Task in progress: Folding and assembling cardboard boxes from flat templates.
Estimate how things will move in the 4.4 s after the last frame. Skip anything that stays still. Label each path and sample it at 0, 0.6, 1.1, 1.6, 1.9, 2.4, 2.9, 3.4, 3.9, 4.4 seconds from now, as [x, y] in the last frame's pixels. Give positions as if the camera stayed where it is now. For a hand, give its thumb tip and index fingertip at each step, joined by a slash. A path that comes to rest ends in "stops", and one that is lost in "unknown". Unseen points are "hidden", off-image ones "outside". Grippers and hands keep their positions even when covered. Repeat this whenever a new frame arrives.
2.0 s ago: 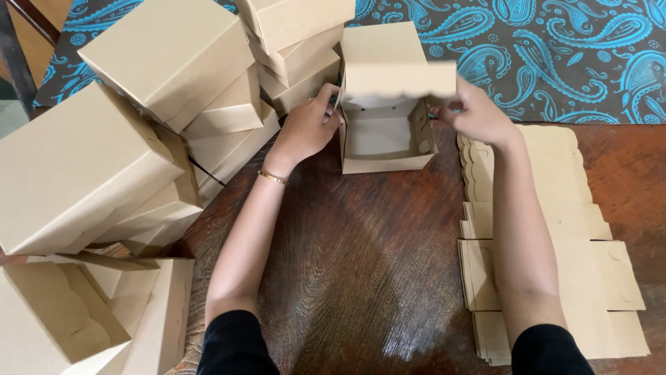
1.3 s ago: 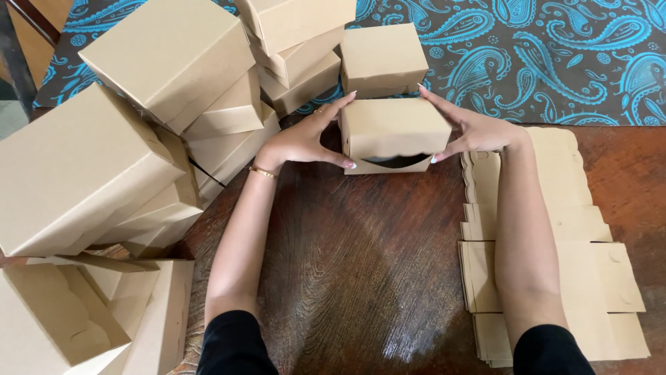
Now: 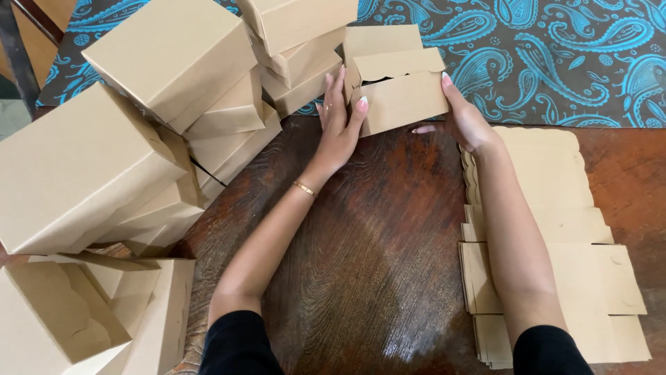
small brown cardboard box with scalloped lid: [399, 92] [379, 98] [378, 102] [379, 106] [380, 107] [374, 108] [380, 110] [387, 113] [385, 111] [374, 106]
left hand: [363, 101]/[342, 68] [334, 94]/[330, 82] [338, 112]/[328, 86] [341, 117]/[331, 91] [344, 120]/[335, 96] [338, 122]/[328, 101] [349, 127]/[335, 103] [371, 137]/[346, 105] [354, 130]/[339, 96] [346, 119]/[329, 92]
right hand: [444, 76]/[418, 79] [427, 77]/[413, 104] [430, 76]/[424, 72] [432, 78]/[419, 81] [426, 78]/[418, 78] [385, 109]/[408, 72] [394, 99]/[411, 68] [429, 80]/[421, 77] [420, 87]/[422, 80] [391, 113]/[405, 58]

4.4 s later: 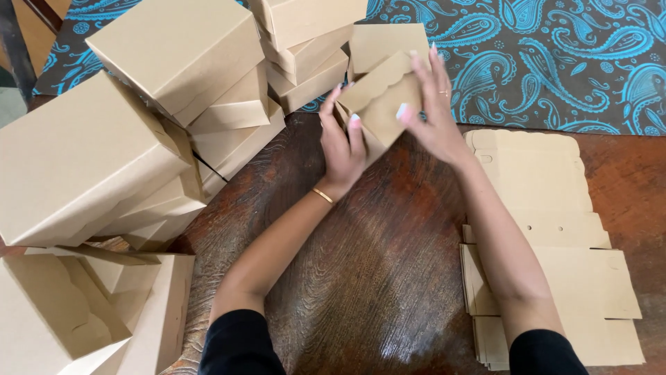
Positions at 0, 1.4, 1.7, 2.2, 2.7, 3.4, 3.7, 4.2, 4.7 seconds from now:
small brown cardboard box with scalloped lid: [381, 104] [388, 103] [404, 111] [409, 115] [418, 135] [410, 134] stops
left hand: [352, 116]/[336, 89] [381, 124]/[334, 82] [373, 118]/[344, 76] [376, 109]/[379, 75] [422, 138]/[400, 115] [394, 126]/[401, 106] [401, 130]/[388, 91] [405, 129]/[399, 108] [395, 128]/[396, 97]
right hand: [398, 111]/[413, 57] [387, 117]/[383, 75] [423, 129]/[452, 53] [449, 84]/[426, 80] [425, 87]/[411, 89] [427, 83]/[413, 94] [428, 83]/[414, 94] [429, 83]/[417, 97] [428, 84]/[415, 99]

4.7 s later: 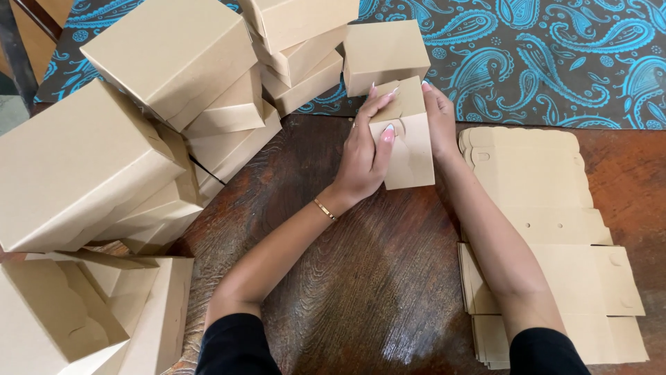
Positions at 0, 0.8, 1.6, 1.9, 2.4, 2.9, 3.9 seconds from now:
small brown cardboard box with scalloped lid: [403, 132] [403, 118] [387, 116] [398, 103] [433, 33] [400, 26] [400, 26]
left hand: [390, 129]/[390, 99] [414, 139]/[371, 86] [367, 107]/[346, 79] [393, 133]/[359, 71] [379, 130]/[351, 86] [382, 144]/[365, 111] [383, 145]/[367, 111]
right hand: [423, 84]/[411, 100] [450, 76]/[435, 87] [412, 106]/[413, 73] [424, 129]/[425, 64] [452, 78]/[488, 26] [419, 87]/[437, 40] [496, 86]/[487, 107]

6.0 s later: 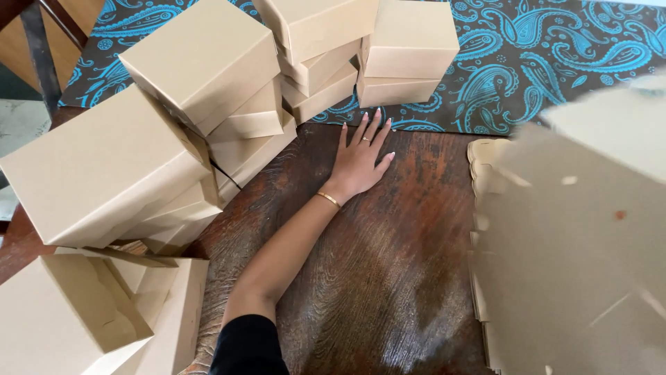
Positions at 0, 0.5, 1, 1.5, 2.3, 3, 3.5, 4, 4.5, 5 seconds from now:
flat die-cut cardboard box template: hidden [399, 225] [414, 234] [399, 227] [406, 224] [404, 227] [410, 227] [405, 231] [397, 232] [404, 228]
left hand: [391, 156]/[389, 122] [400, 163]/[396, 118] [391, 148]/[398, 104] [363, 128]/[363, 131] [405, 186]/[379, 135] [404, 182]/[403, 153] [407, 186]/[408, 154] [398, 328]/[390, 256] [389, 334]/[396, 289] [386, 330]/[396, 289]

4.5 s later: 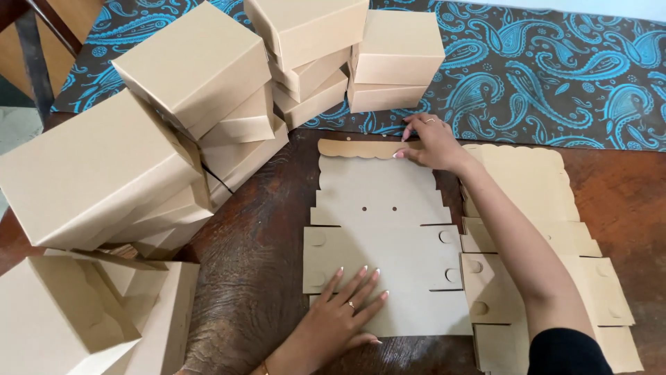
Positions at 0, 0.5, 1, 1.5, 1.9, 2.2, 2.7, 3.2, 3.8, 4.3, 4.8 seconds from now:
flat die-cut cardboard box template: [381, 234] [382, 234] [383, 263] [381, 256] [384, 261] [377, 239] [370, 243] [361, 218] [363, 217] [375, 254] [371, 255]
left hand: [379, 340]/[386, 294] [376, 335]/[386, 293] [379, 345]/[383, 306] [368, 303]/[370, 310] [356, 297]/[380, 292] [336, 297]/[376, 277] [362, 304]/[391, 300] [352, 294]/[365, 260] [353, 286]/[350, 261] [329, 280]/[333, 272] [326, 261]/[294, 219]
right hand: [397, 155]/[406, 140] [419, 160]/[423, 153] [413, 237]/[398, 224] [417, 238]/[400, 223] [433, 219]/[445, 207] [444, 210]/[447, 201] [452, 217]/[453, 190] [403, 282]/[400, 260] [395, 279]/[386, 257] [413, 286]/[415, 271] [391, 283]/[382, 240]

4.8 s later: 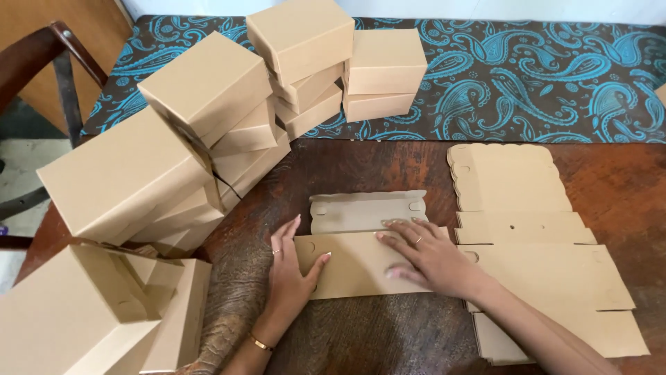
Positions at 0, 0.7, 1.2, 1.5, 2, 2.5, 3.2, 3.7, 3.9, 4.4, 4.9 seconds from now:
flat die-cut cardboard box template: [369, 248] [367, 241] [366, 239] [366, 237] [367, 237] [369, 236] [371, 234] [372, 231] [373, 227] [368, 238] [367, 243]
left hand: [328, 255]/[297, 218] [357, 294]/[341, 238] [354, 290]/[341, 237] [340, 283]/[311, 220] [288, 306]/[289, 239] [322, 245]/[291, 215] [338, 197]/[303, 164] [336, 196]/[299, 139] [337, 193]/[302, 142] [346, 196]/[329, 152] [348, 196]/[341, 166]
right hand: [390, 274]/[379, 234] [381, 304]/[373, 232] [385, 296]/[375, 234] [405, 275]/[399, 213] [417, 316]/[429, 272] [424, 216]/[436, 184] [395, 186]/[413, 157] [396, 184]/[417, 138] [399, 174]/[413, 138] [392, 181]/[393, 142] [381, 189]/[373, 166]

